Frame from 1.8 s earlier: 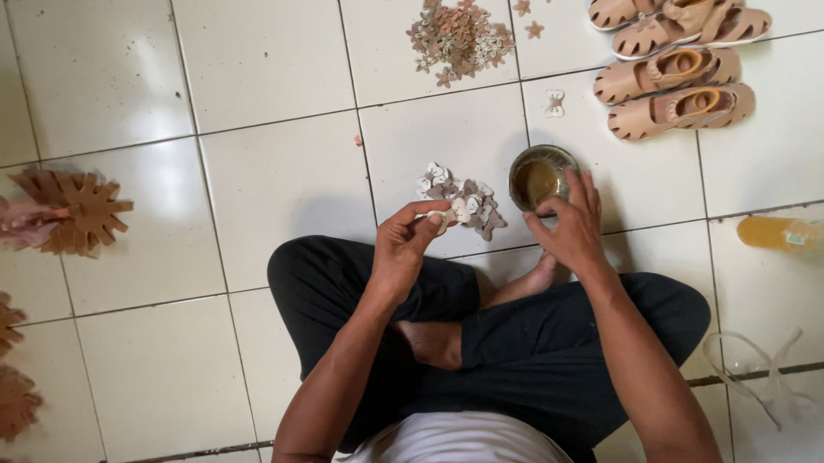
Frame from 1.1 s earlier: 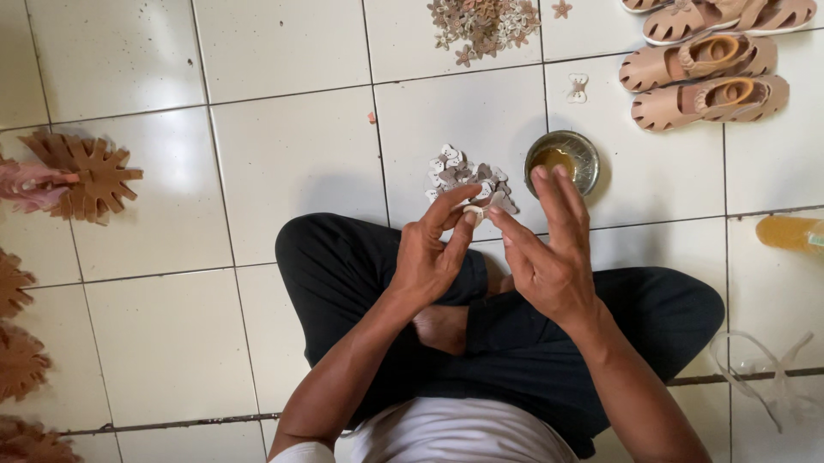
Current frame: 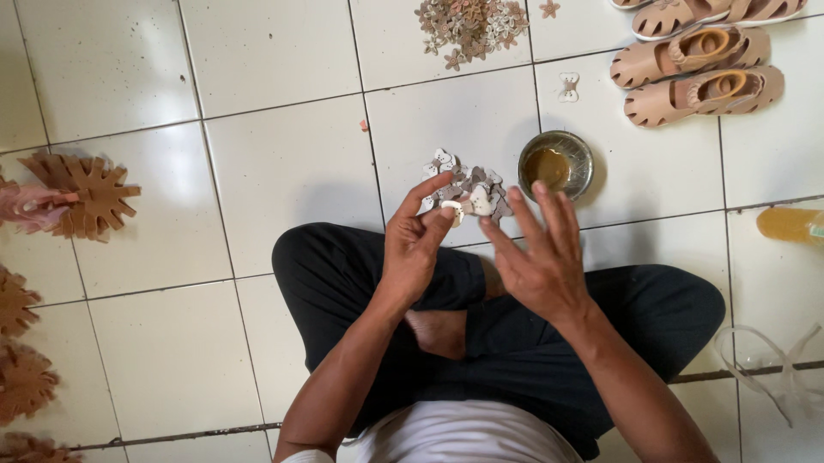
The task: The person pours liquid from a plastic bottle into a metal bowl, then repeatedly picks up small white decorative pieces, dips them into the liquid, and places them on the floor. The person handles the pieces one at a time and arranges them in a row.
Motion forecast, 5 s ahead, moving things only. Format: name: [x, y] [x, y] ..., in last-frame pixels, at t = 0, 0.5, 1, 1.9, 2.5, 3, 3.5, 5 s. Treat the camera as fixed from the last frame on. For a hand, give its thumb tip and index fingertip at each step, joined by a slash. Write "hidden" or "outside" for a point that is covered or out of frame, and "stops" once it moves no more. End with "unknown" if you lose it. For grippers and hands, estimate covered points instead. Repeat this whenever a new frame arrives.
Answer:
white bow-shaped piece: [461, 210] [459, 213] [469, 214] [451, 205] [464, 205] [458, 206] [480, 146] [570, 87]
left hand: [452, 211]/[451, 176] [450, 217]/[449, 181] [462, 218]/[460, 183] [439, 207]/[443, 206] [454, 209]/[462, 202] [443, 205]/[454, 205] [468, 146]/[470, 150] [452, 108]/[456, 99]
right hand: [502, 234]/[487, 216] [542, 210]/[547, 200] [497, 234]/[486, 211] [536, 211]/[547, 207] [475, 223]/[457, 208] [475, 236]/[458, 220] [593, 170]/[608, 141] [566, 167]/[582, 140]

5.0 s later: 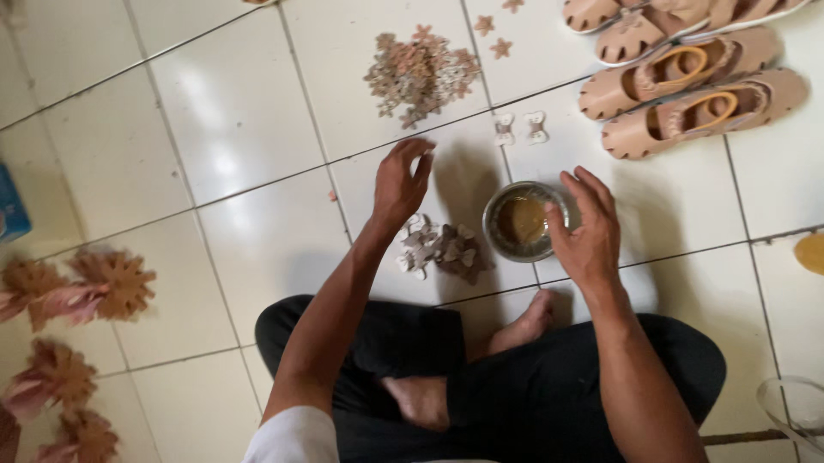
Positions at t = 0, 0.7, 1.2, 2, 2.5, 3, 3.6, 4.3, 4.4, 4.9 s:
white bow-shaped piece: hidden [394, 204] [438, 257] [452, 289] [449, 290] [446, 287] [436, 273] [395, 187] [389, 170] [390, 147]
left hand: [426, 156]/[429, 146] [403, 205]/[395, 194] [433, 258]/[431, 253] [441, 290]/[457, 274] [438, 291]/[453, 275] [436, 289]/[447, 270] [427, 278]/[439, 263] [383, 176]/[383, 175] [383, 162]/[387, 162] [383, 142]/[385, 128]
right hand: [551, 205]/[565, 175] [509, 238]/[529, 208] [483, 266]/[490, 237] [482, 295]/[453, 287] [476, 297]/[458, 286] [476, 312]/[453, 302] [457, 293]/[435, 278] [555, 144]/[576, 101] [564, 133]/[588, 89] [573, 140]/[601, 103]

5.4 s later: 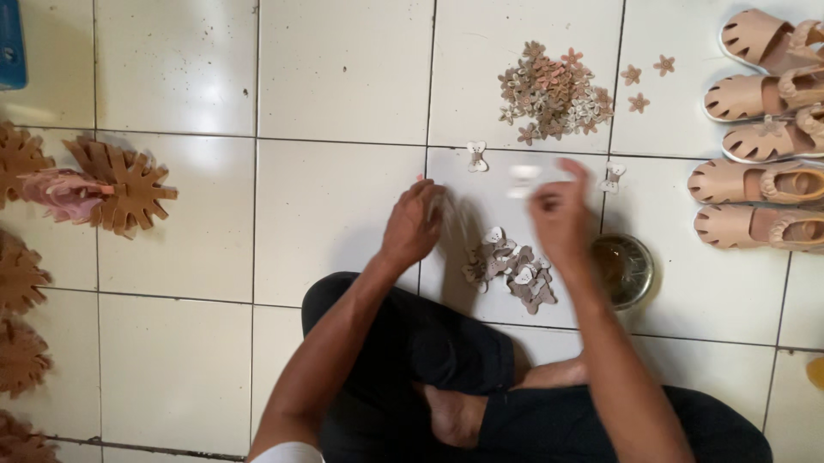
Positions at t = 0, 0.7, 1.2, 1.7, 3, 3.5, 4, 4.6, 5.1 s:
metal bowl: [618, 270] [618, 270] [618, 270] [618, 270] [617, 268] [567, 193] [564, 170] [561, 175] [531, 204]
white bow-shaped piece: [613, 179] [613, 179] [613, 179] [615, 179] [476, 156] stops
white bow-shaped piece: [523, 181] [474, 154] [458, 159] stops
white bow-shaped piece: [478, 156] [459, 159] [435, 161] stops
pile of white and grey bows: [510, 268] [510, 268] [510, 268] [510, 268] [510, 268] [510, 268] [510, 268] [476, 256] [417, 255]
left hand: [438, 205]/[440, 190] [455, 225]/[461, 194] [456, 225]/[457, 190] [454, 223]/[451, 179] [397, 173]/[385, 147] [356, 303]/[321, 274] [338, 282]/[320, 250] [515, 276]/[531, 239] [455, 221]/[444, 197]
right hand: [534, 199]/[561, 165] [474, 174]/[495, 148] [604, 186]/[644, 162] [613, 193]/[661, 171] [651, 256]/[718, 236] [611, 199]/[653, 161] [610, 146]/[613, 94] [590, 165]/[624, 120] [566, 183]/[586, 144]

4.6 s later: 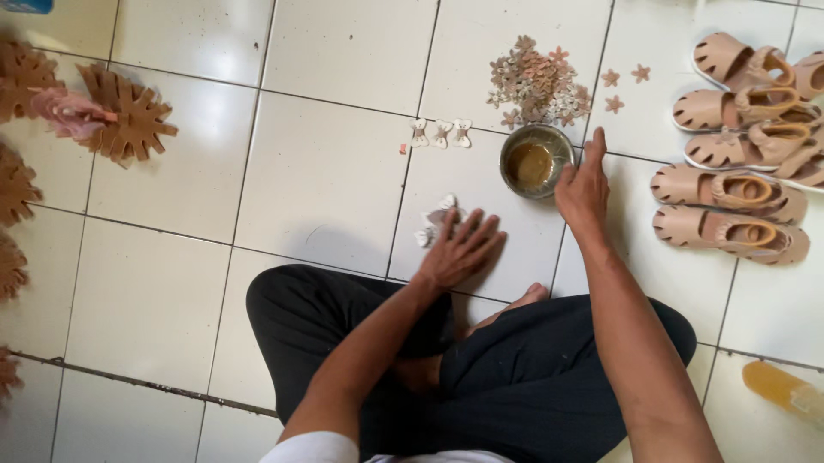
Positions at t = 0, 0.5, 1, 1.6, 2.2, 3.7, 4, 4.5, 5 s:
metal bowl: [537, 161] [506, 183] stops
white bow-shaped piece: hidden hidden hidden hidden [413, 241] [401, 250] [410, 260] [412, 267] [412, 275]
pile of white and grey bows: [451, 229] [395, 218] [394, 211] [400, 217] [390, 222] stops
left hand: [489, 263]/[508, 228] [438, 201]/[431, 179] [459, 200]/[455, 170] [381, 198]/[383, 211] [415, 226]/[421, 220] [391, 254]/[403, 243] [399, 263]/[409, 246] [404, 273]/[414, 257] [402, 280]/[410, 258]
right hand: [570, 164]/[604, 125] [546, 178]/[568, 143] [487, 127]/[494, 90] [442, 222]/[440, 178] [432, 238]/[416, 204] [500, 222]/[511, 214] [453, 281]/[437, 271] [436, 285]/[410, 278] [435, 281]/[415, 270]

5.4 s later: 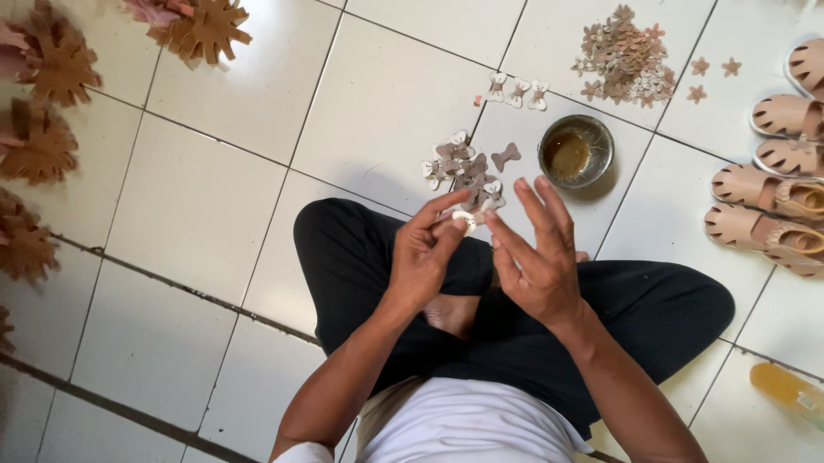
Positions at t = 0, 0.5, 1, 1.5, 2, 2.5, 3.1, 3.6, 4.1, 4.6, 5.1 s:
white bow-shaped piece: [474, 219] [458, 211] [463, 212] [461, 212] [479, 202] [479, 206] [465, 202] [470, 205] [478, 201] [459, 158] [472, 89]
left hand: [461, 225]/[466, 195] [445, 215]/[450, 204] [449, 214]/[457, 204] [447, 215]/[455, 205] [465, 204]/[472, 193] [472, 210]/[474, 186] [453, 207]/[448, 173] [457, 210]/[454, 181] [470, 208]/[465, 172] [454, 157]/[452, 153] [468, 82]/[475, 82]
right hand: [499, 237]/[488, 218] [552, 190]/[564, 184] [556, 189]/[567, 184] [542, 176]/[565, 154] [531, 209]/[531, 195] [495, 226]/[477, 206] [540, 194]/[549, 179] [554, 190]/[566, 184] [496, 227]/[473, 206] [540, 192]/[543, 166] [540, 184]/[546, 160]

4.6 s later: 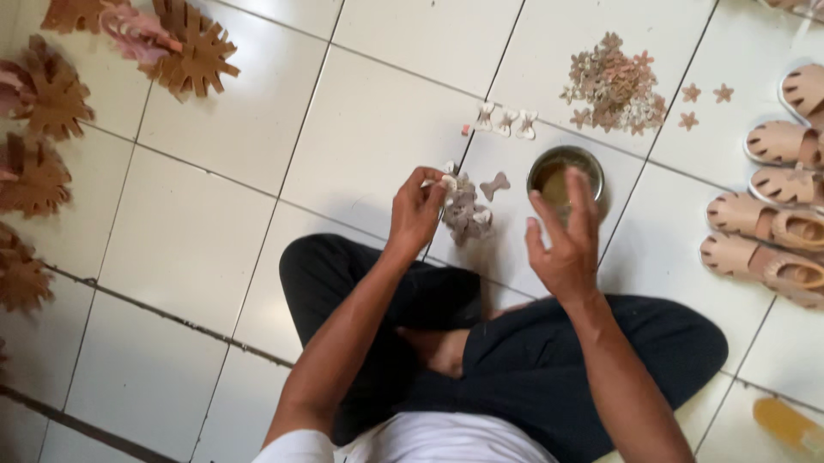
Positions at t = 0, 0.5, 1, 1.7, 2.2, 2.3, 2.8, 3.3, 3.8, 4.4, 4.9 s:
white bow-shaped piece: [448, 186] [462, 114] stops
white bow-shaped piece: [494, 186] [494, 186] [494, 186] [482, 191] [473, 270] [480, 268] [469, 240] [444, 227] [467, 231] [471, 245] [467, 241]
left hand: [444, 184]/[442, 179] [459, 106]/[466, 106] [450, 103]/[455, 89] [481, 197]/[480, 190] [466, 275]/[473, 261] [462, 261]/[470, 242] [464, 241]/[466, 236] [433, 228]/[441, 222] [458, 231]/[466, 216] [460, 242]/[471, 230] [452, 239]/[462, 226]
right hand: [531, 220]/[533, 195] [531, 211]/[536, 186] [529, 212]/[538, 185] [517, 210]/[522, 186] [487, 251]/[480, 210] [495, 252]/[502, 204] [525, 213]/[540, 185] [533, 208]/[551, 198] [493, 256]/[479, 238] [501, 261]/[486, 240] [502, 265]/[497, 248]

